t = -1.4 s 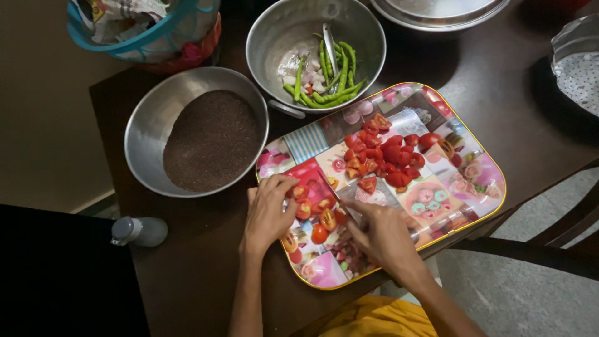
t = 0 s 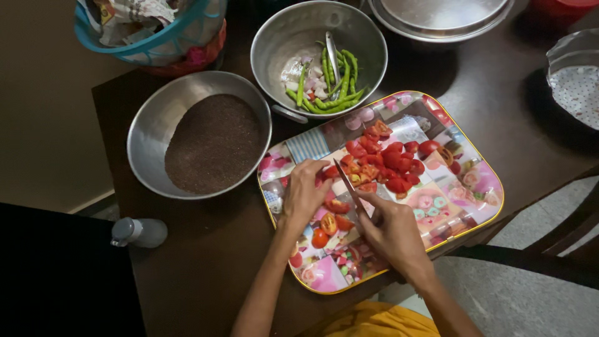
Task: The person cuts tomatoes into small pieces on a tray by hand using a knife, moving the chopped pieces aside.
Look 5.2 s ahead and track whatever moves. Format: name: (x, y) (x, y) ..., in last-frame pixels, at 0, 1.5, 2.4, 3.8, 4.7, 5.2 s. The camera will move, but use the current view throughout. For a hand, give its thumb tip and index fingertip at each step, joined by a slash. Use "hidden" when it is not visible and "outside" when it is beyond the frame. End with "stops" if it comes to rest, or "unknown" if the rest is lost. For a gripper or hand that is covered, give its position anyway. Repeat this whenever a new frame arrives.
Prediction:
left hand: (329, 180)/(326, 165) (332, 175)/(332, 175) (334, 178)/(331, 175) (330, 182)/(333, 172) (316, 190)/(315, 182) (328, 206)/(325, 193)
right hand: (361, 216)/(358, 193) (351, 202)/(347, 182) (354, 211)/(351, 191) (352, 210)/(351, 192) (356, 219)/(350, 197) (359, 215)/(352, 191)

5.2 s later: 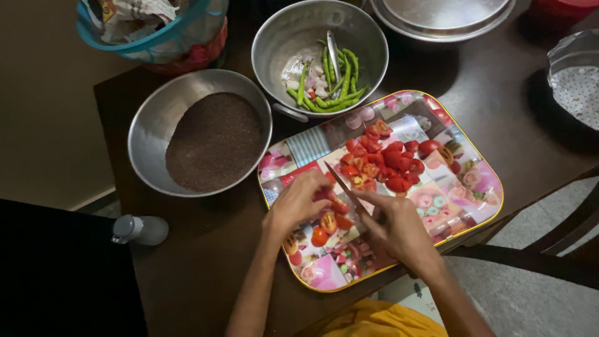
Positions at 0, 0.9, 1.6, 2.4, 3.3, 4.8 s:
black-handled kitchen knife: (363, 210) (371, 210) (362, 212) (361, 208) (359, 210) (376, 212)
tomato wedge: (338, 204) (339, 203) (336, 185) (336, 181) hidden hidden
left hand: (330, 204)/(327, 191) (328, 204)/(329, 196) (333, 189)/(330, 174) (333, 183)/(332, 176) (328, 181)/(327, 180) (335, 193)/(335, 179)
right hand: (361, 214)/(354, 189) (373, 215)/(367, 193) (361, 215)/(358, 193) (357, 212)/(355, 191) (352, 208)/(351, 191) (374, 214)/(375, 195)

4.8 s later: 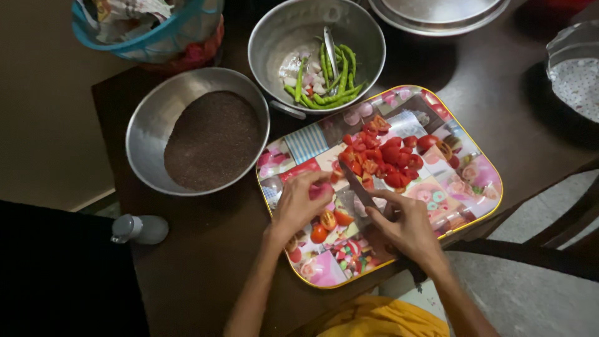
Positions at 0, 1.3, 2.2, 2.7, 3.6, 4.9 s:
black-handled kitchen knife: (372, 208) (367, 212) (360, 212) (358, 214) (357, 214) (367, 229)
seedy orange tomato wedge: (328, 220) (336, 200) (333, 187) stops
left hand: (330, 190)/(330, 176) (333, 202)/(334, 184) (331, 190)/(329, 184) (328, 191)/(331, 183) (335, 194)/(331, 194) (321, 193)/(322, 192)
right hand: (370, 210)/(370, 191) (367, 215)/(364, 196) (360, 219)/(357, 196) (360, 224)/(356, 201) (353, 218)/(352, 199) (361, 229)/(359, 213)

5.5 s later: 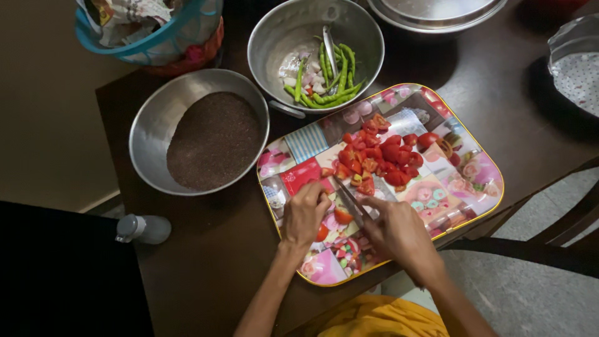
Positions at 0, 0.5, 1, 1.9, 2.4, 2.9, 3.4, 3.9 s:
black-handled kitchen knife: (366, 221) (361, 215) (361, 203) (378, 201) (370, 210) (371, 212) (365, 212) (361, 211)
small tomato half: hidden (311, 208) (308, 209) (327, 196) (329, 193) (336, 187) (335, 183) (333, 175)
left hand: (322, 195)/(321, 194) (303, 185)/(303, 168) (315, 223)/(303, 196) (325, 209)/(325, 180) (334, 209)/(316, 187) (337, 194)/(329, 172) (334, 182)/(335, 178) (333, 180)/(330, 173)
right hand: (365, 220)/(361, 200) (359, 220)/(354, 199) (354, 204)/(356, 186) (376, 204)/(377, 187) (369, 212)/(367, 191) (369, 213)/(366, 194) (364, 215)/(363, 197) (358, 219)/(356, 200)

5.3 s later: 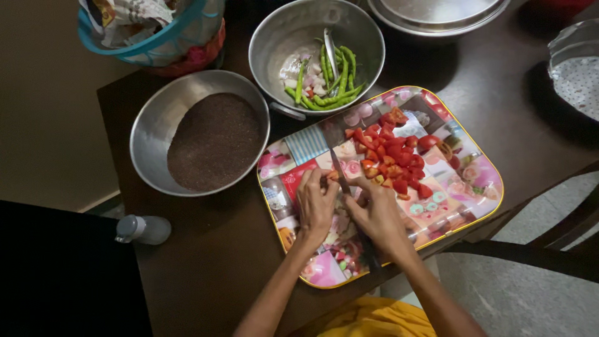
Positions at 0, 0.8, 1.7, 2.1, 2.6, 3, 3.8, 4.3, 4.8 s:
black-handled kitchen knife: (350, 198) (344, 209) (371, 205) (373, 208) (378, 215) (377, 215) stops
left hand: (330, 180)/(330, 174) (324, 176)/(323, 171) (317, 172)/(316, 163) (327, 177)/(327, 164) (345, 185)/(336, 174) (346, 185)/(345, 178) (340, 180)/(341, 172) (344, 179)/(346, 178) (347, 183)/(344, 168)
right hand: (348, 197)/(350, 181) (345, 213)/(344, 197) (368, 203)/(371, 187) (370, 209)/(374, 190) (377, 217)/(381, 200) (378, 219)/(379, 199) (369, 219)/(371, 200) stops

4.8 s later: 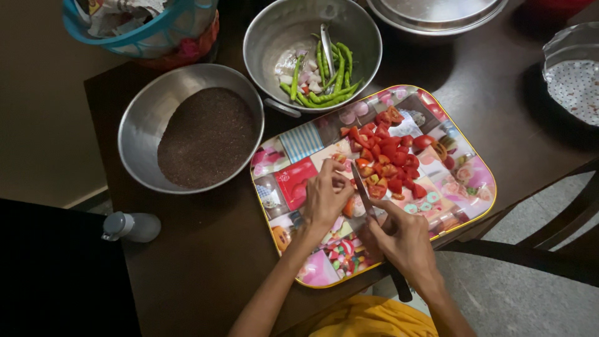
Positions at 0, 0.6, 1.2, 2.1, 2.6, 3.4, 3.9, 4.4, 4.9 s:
orange-red tomato quarter: (349, 207) (349, 207) (349, 207) (349, 207) (351, 204) (344, 190) (344, 177) (346, 177) (348, 174)
left hand: (345, 182)/(342, 167) (337, 169)/(330, 158) (338, 176)/(342, 161) (324, 172)/(320, 146) (356, 209)/(348, 190) (343, 196)/(338, 184) (341, 181)/(338, 177) (342, 178)/(339, 179) (346, 178)/(340, 182)
right hand: (371, 219)/(373, 199) (373, 223)/(372, 203) (379, 217)/(381, 197) (371, 226)/(367, 207) (378, 209)/(380, 191) (376, 216)/(378, 196) (374, 221)/(373, 201) (373, 224)/(374, 203) (369, 223)/(373, 204)

